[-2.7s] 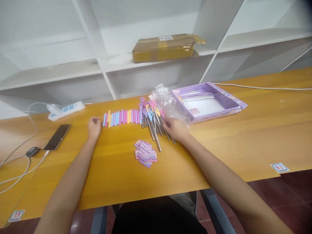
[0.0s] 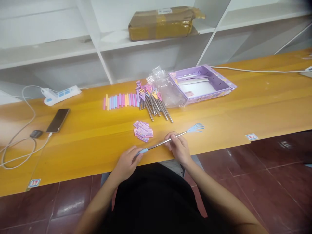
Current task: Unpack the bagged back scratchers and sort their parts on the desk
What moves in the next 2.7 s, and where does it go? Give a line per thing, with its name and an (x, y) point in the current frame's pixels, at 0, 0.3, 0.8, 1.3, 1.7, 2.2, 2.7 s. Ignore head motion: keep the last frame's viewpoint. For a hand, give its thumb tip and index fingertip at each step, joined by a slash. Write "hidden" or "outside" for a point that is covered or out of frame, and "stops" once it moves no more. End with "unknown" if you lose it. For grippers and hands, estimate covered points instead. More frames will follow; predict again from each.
light blue handle grip: (140, 153) (140, 153) (138, 153) (138, 154) (134, 155) (135, 155) (139, 154)
metal back scratcher with blue claw: (175, 136) (175, 136) (173, 137) (170, 139) (161, 144) (152, 144) (155, 145)
right hand: (172, 134)/(166, 139) (170, 135)/(165, 140) (174, 133)/(165, 137) (187, 127)/(184, 127) (172, 135)/(169, 134) (152, 146)/(146, 141) (150, 149)/(147, 146)

